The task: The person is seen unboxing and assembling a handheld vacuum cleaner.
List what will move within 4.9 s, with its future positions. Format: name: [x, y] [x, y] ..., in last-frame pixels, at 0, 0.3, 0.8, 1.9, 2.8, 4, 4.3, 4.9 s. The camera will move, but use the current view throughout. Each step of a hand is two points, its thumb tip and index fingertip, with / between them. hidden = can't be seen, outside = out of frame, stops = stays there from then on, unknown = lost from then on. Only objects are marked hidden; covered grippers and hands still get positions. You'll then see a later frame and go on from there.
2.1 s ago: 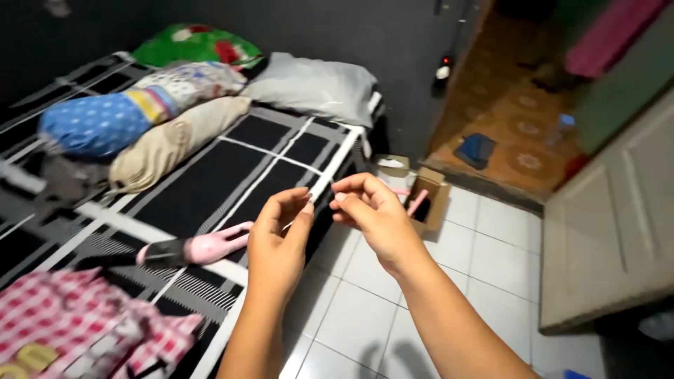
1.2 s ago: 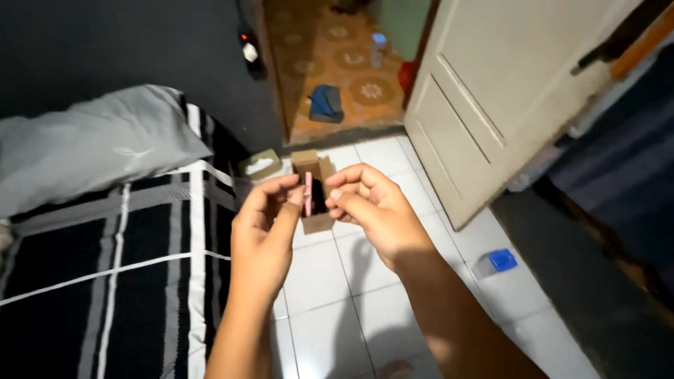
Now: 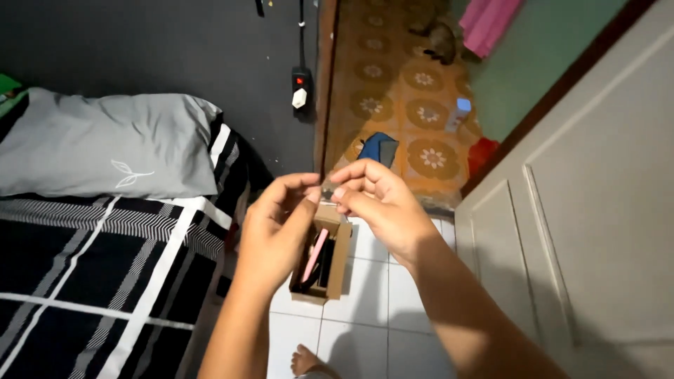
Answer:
pink extension tube: [280, 241] [280, 241] [280, 241] hidden [275, 229] [274, 212] [284, 208] [296, 293]
pink T-shaped brush head: hidden hidden hidden [261, 129] [247, 212] [261, 223] [262, 193] [192, 205]
left hand: [315, 198]/[317, 183] [296, 118]/[299, 108] [284, 68]/[282, 63] [282, 129]/[273, 126] [286, 233]/[290, 235] [265, 212]/[268, 211] [270, 199]/[270, 194] [284, 255]/[287, 250]
right hand: [343, 195]/[337, 182] [312, 120]/[306, 112] [287, 68]/[284, 67] [278, 132]/[276, 131] [291, 234]/[287, 226] [280, 184]/[275, 187] [283, 186]/[284, 185] [230, 243]/[229, 239]

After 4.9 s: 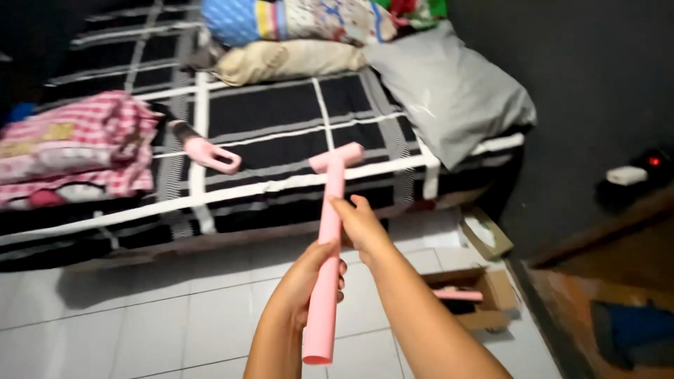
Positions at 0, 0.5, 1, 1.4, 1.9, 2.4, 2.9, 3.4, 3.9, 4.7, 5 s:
pink extension tube: [326, 268] [241, 271] [211, 235] [180, 243] [121, 237] [108, 223] [110, 207] [152, 146] [193, 137] [182, 148] [179, 157]
pink T-shaped brush head: [337, 159] [250, 166] [180, 148] [158, 147] [154, 139] [124, 115] [163, 114] [190, 109] [219, 119] [228, 129] [228, 129]
black crevice nozzle: [160, 112] [160, 112] [160, 112] [160, 112] [160, 112] [160, 112] [160, 112] [160, 112] [160, 112] [162, 108] [164, 92]
left hand: [329, 237]/[339, 240] [242, 210]/[263, 225] [199, 189]/[207, 200] [178, 193]/[160, 190] [127, 192]/[141, 169] [119, 198]/[133, 188] [126, 169]/[139, 165] [157, 124]/[161, 124] [191, 116]/[191, 119] [173, 131]/[174, 133] [157, 138]/[160, 142]
right hand: [331, 199]/[343, 198] [245, 189]/[244, 200] [170, 160]/[171, 169] [146, 168]/[147, 170] [136, 160]/[141, 161] [110, 133]/[112, 133] [147, 122]/[146, 125] [175, 112]/[178, 115] [214, 125]/[216, 126] [173, 134]/[193, 123] [164, 128]/[187, 124]

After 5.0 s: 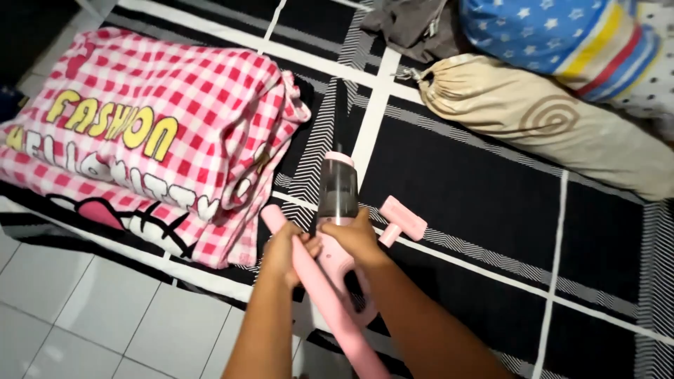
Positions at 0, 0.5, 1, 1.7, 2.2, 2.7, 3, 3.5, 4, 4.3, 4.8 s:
pink handheld vacuum body: [339, 238] [310, 335] outside outside outside outside outside outside [309, 371] outside outside
pink extension tube: [320, 290] [262, 358] outside outside outside outside outside [270, 368] [265, 362] [242, 362] [177, 208]
black crevice nozzle: [341, 121] [339, 136] [328, 278] [339, 252] [387, 216] [359, 252] [366, 260] [358, 236] stops
left hand: [300, 228]/[302, 232] [295, 252]/[314, 255] [248, 377]/outside outside outside/[283, 372] [277, 352]/[294, 331] [293, 325]/[305, 316] [316, 312]/[314, 306] [312, 304]/[308, 296] [283, 271]/[290, 295] [59, 24]/[113, 60]
right hand: [321, 225]/[351, 211] [282, 328]/[354, 284] outside [315, 292]/[296, 295] [391, 215]/[371, 219] [353, 253]/[350, 262] [357, 256]/[360, 270] [358, 238]/[362, 242] [329, 271]/[325, 273] [311, 302]/[296, 299] outside/[226, 368]

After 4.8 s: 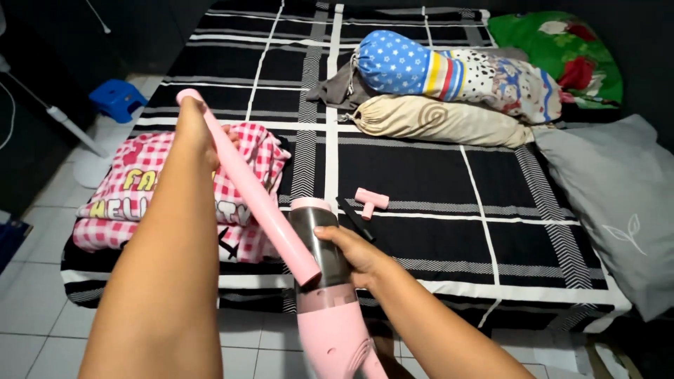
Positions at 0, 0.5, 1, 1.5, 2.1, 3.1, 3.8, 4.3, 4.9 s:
pink handheld vacuum body: [329, 310] [327, 320] [328, 310] [320, 312] [296, 317] [303, 308] [327, 314] [335, 322] [336, 333]
pink extension tube: [249, 187] [259, 148] [247, 107] [252, 87] [260, 69] [268, 105] [317, 113] [328, 111] [325, 108]
left hand: [203, 100]/[214, 116] [242, 74]/[224, 64] [238, 49]/[220, 35] [226, 15]/[225, 2] [255, 42]/[269, 60] [278, 182]/[303, 190] [305, 204]/[342, 214] [324, 210]/[346, 220] [328, 217]/[346, 217]
right hand: [317, 230]/[305, 233] [312, 241]/[300, 224] [317, 248]/[302, 225] [300, 248]/[289, 219] [284, 241]/[267, 226] [319, 214]/[322, 216] [301, 146]/[304, 152] [311, 146]/[315, 154] [309, 153]/[307, 155]

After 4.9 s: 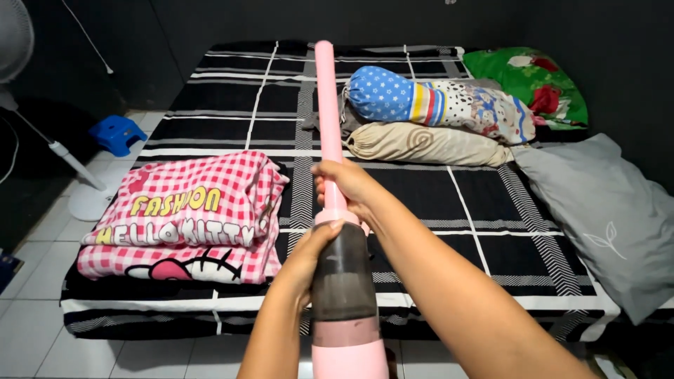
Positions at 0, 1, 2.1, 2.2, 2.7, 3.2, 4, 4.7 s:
pink handheld vacuum body: [345, 332] [385, 353] hidden hidden hidden outside outside outside
pink extension tube: [330, 128] [397, 244] [525, 350] [520, 355] [505, 354] [528, 367] outside outside
left hand: [335, 222]/[350, 225] [400, 297]/[398, 273] [526, 367]/[521, 354] [521, 370]/[519, 363] [507, 367]/[506, 359] [543, 369]/[532, 347] outside outside
right hand: [315, 168]/[313, 171] [389, 213]/[389, 219] [529, 347]/[528, 343] [528, 348]/[529, 346] [510, 355]/[517, 349] [521, 359]/[528, 350] outside outside

